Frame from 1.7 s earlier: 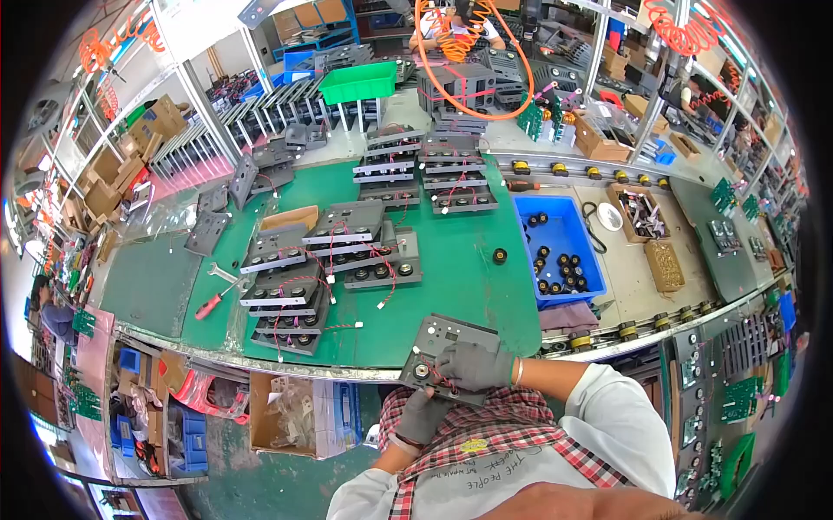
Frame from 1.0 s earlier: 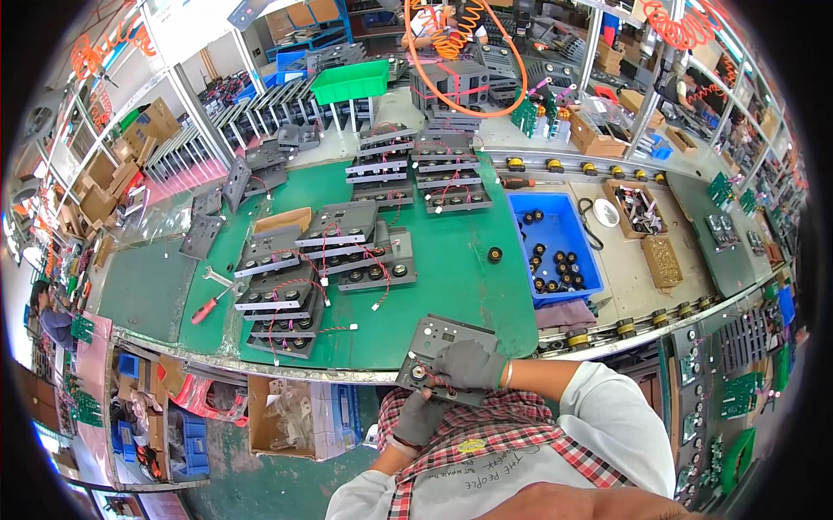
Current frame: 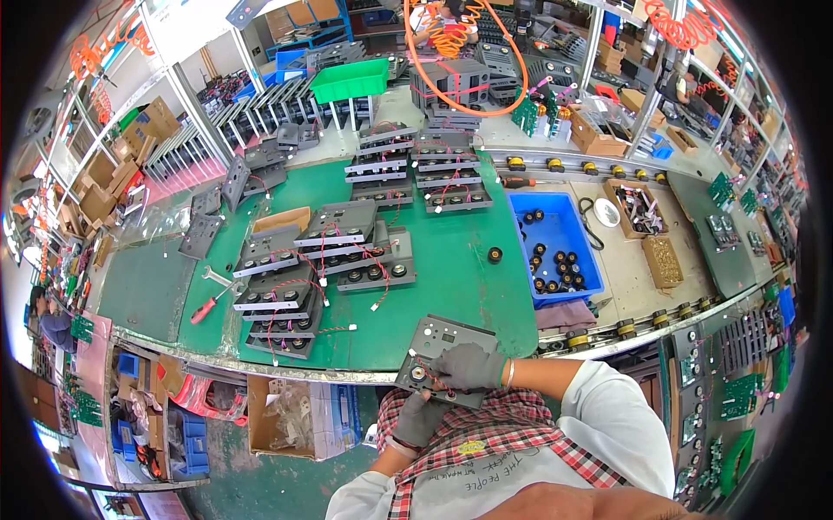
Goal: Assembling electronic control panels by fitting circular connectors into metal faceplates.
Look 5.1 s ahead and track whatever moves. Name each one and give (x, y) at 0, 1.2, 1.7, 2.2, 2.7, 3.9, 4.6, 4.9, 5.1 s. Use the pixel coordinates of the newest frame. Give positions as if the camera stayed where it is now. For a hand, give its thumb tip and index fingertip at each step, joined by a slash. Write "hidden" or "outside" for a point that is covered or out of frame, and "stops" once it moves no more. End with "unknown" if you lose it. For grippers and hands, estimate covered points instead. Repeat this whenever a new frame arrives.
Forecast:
grey metal faceplate with connectors: (445, 360) (445, 359) (447, 359) (448, 358) (431, 357) (425, 328) stops
round black connector: (495, 255) (495, 255) (495, 255) (495, 255) (495, 255) (470, 342) (444, 355) (450, 364) (450, 375)
left hand: (425, 392)/(437, 373) (427, 391)/(440, 371) (429, 392)/(436, 378) (429, 392)/(441, 373) (413, 387)/(422, 369) (464, 352)/(461, 340) (423, 360)/(443, 352) (437, 367)/(460, 356) (434, 371)/(459, 359)
right hand: (441, 385)/(437, 376) (446, 384)/(438, 377) (442, 380)/(450, 371) (447, 380)/(453, 370) (456, 332)/(453, 319) (477, 354)/(464, 329) (464, 352)/(463, 332) (465, 369)/(460, 353) (465, 378)/(452, 365)

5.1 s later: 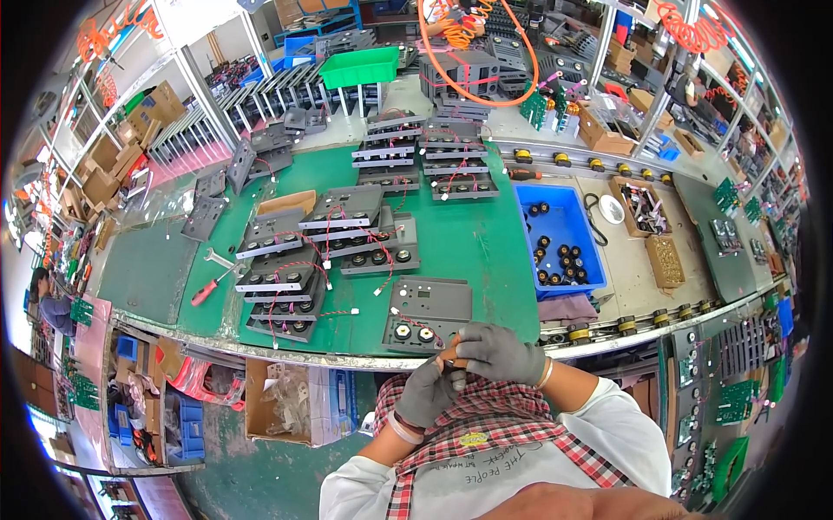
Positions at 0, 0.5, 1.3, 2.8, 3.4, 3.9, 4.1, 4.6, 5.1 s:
grey metal faceplate with connectors: (428, 315) (428, 315) (422, 355) (420, 356) (421, 352) (417, 344) stops
round black connector: (450, 363) (438, 361) hidden (440, 385) (441, 378) hidden hidden hidden hidden
left hand: (434, 358)/(459, 347) (422, 354)/(441, 340) (424, 383)/(432, 374) (428, 389)/(440, 373) (429, 397)/(442, 377) (431, 385)/(445, 364) stops
right hand: (465, 367)/(452, 352) (449, 362)/(436, 346) (421, 367)/(416, 355) (426, 357)/(414, 346) (422, 349)/(412, 337) (455, 380)/(445, 372) stops

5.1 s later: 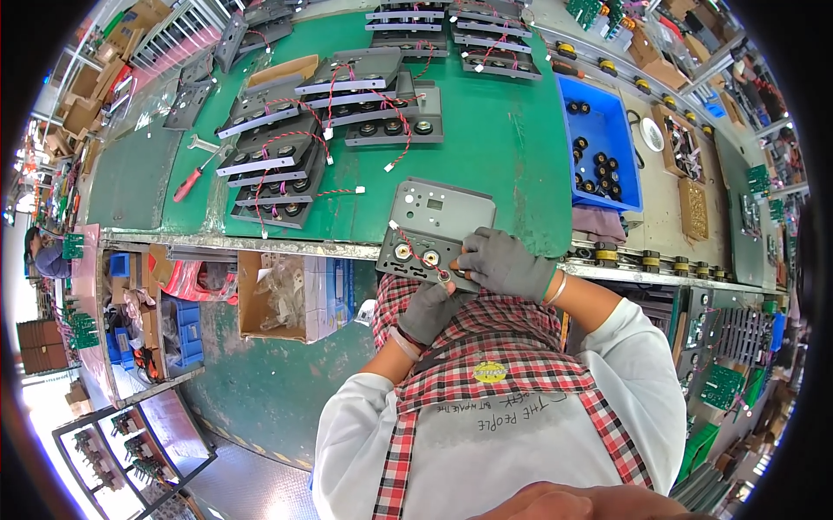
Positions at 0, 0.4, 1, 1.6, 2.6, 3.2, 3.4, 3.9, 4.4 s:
grey metal faceplate with connectors: (436, 235) (436, 234) (437, 234) (435, 232) (474, 124) (370, 66) (368, 54) stops
left hand: (450, 281)/(467, 260) (449, 282)/(467, 261) (452, 283)/(466, 258) (453, 280)/(468, 258) (450, 284)/(458, 274) (416, 295)/(419, 283) (410, 288)/(411, 268) (276, 211)/(276, 193) (236, 58)/(227, 63)
right hand: (471, 275)/(463, 266) (472, 273)/(465, 264) (463, 267)/(477, 256) (474, 274)/(480, 255) (520, 166)/(501, 150) (408, 89)/(409, 67) (529, 147)/(531, 128) (495, 144)/(495, 128) (483, 144)/(484, 126)

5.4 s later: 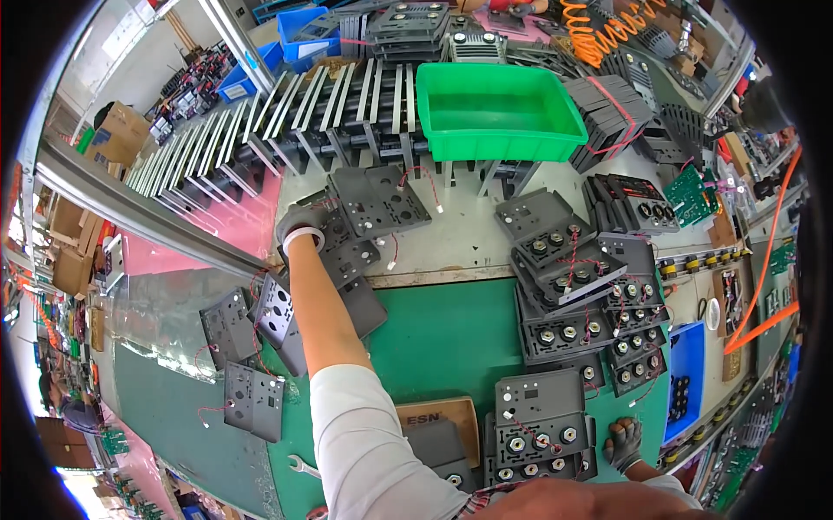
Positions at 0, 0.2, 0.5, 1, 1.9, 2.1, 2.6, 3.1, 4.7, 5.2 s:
pair of grey metal faceplates: (335, 239) (341, 251) (339, 284) (284, 262) (624, 437) (612, 468) stops
grey metal faceplate with red wire: (380, 199) (380, 199) (380, 199) (380, 199) (380, 199) (380, 199) (380, 199) (404, 220) (642, 420) (643, 412)
bunch of grey metal faceplates: (277, 312) (277, 312) (277, 312) (277, 312) (277, 312) (277, 312) (277, 312) (312, 349) (539, 369) (624, 410)
left hand: (316, 209)/(304, 218) (317, 224)/(308, 231) (318, 249)/(314, 249) (253, 219)/(239, 213) (622, 408)/(611, 402) (626, 395)/(614, 386) (330, 370)/(335, 367) (343, 367)/(355, 366) (452, 408)/(452, 382) (597, 401)/(579, 389)
right hand: (606, 443)/(612, 428) (605, 442)/(611, 427) (604, 439)/(610, 424) (603, 438)/(607, 425) (580, 493)/(577, 487) (600, 501)/(596, 496) (482, 246)/(475, 253) (423, 225)/(422, 230) (630, 432)/(617, 426) (640, 423)/(641, 409)

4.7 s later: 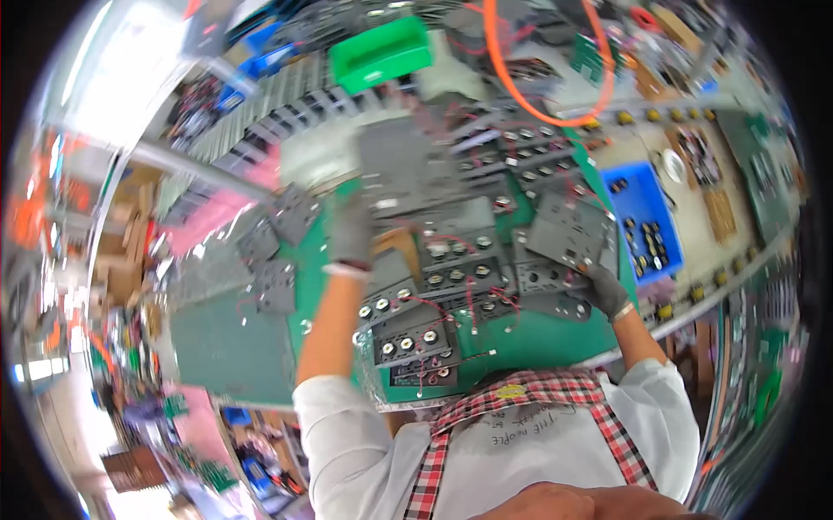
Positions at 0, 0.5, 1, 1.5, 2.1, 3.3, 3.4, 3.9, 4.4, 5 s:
grey metal faceplate with red wire: (568, 234) (577, 235) (584, 227) (564, 224) (553, 221) (565, 226) (563, 227) (575, 234) (590, 244) (590, 244)
bunch of grey metal faceplates: (406, 169) (532, 218) (533, 206) stops
bunch of grey metal faceplates: (273, 286) (273, 286) (283, 283) (270, 257) (278, 267) (279, 256) (291, 249) (305, 226) (292, 238) (426, 220)
left hand: (369, 211)/(368, 197) (504, 214)/(495, 214) (270, 280)/(264, 277) (250, 259)/(252, 264) (256, 275)/(253, 275) (261, 247)/(261, 245) (275, 231)/(274, 229) (294, 222)/(290, 212) (272, 234)/(263, 223) (397, 231)/(412, 223)
right hand: (580, 264)/(569, 262) (596, 260)/(593, 247) (644, 228)/(641, 229) (605, 223)/(601, 216) (599, 235)/(594, 229) (605, 244)/(601, 235) (605, 245)/(601, 236) (603, 247)/(600, 248) (640, 265)/(637, 260) (670, 282)/(666, 278)

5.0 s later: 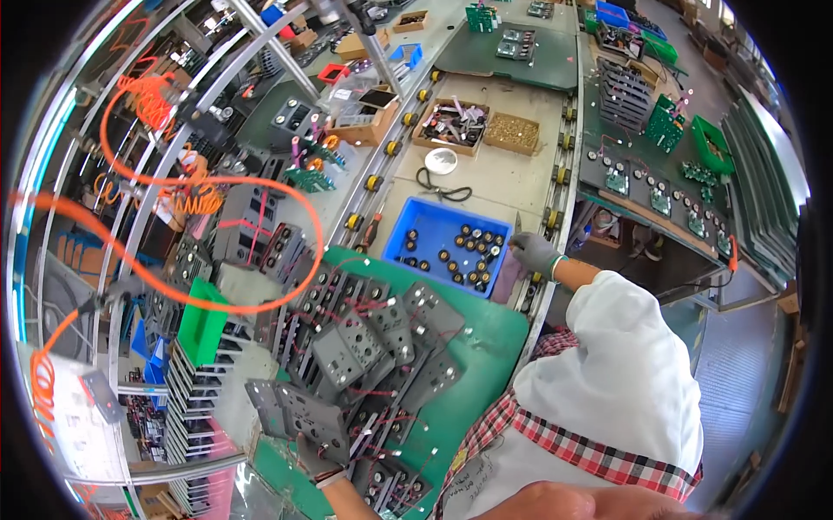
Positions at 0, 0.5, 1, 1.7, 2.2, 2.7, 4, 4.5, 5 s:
bunch of grey metal faceplates: (299, 419) (340, 378) (345, 363) hidden hidden hidden (365, 344) hidden hidden
large white pallet board: (768, 162) (768, 162) (768, 162) hidden hidden (756, 166) (493, 130) (503, 92) (508, 63)
left hand: (298, 434)/(305, 419) (342, 411)/(335, 408) (360, 382)/(350, 377) (504, 207)/(489, 200) (720, 177)/(719, 184) (717, 133)/(708, 135) (478, 264)/(487, 277) (510, 216)/(503, 233) (530, 145)/(535, 150)
right hand: (516, 247)/(513, 246) (628, 219)/(624, 219) (692, 243)/(694, 238) (789, 221)/(794, 209) (764, 208)/(765, 203) unknown

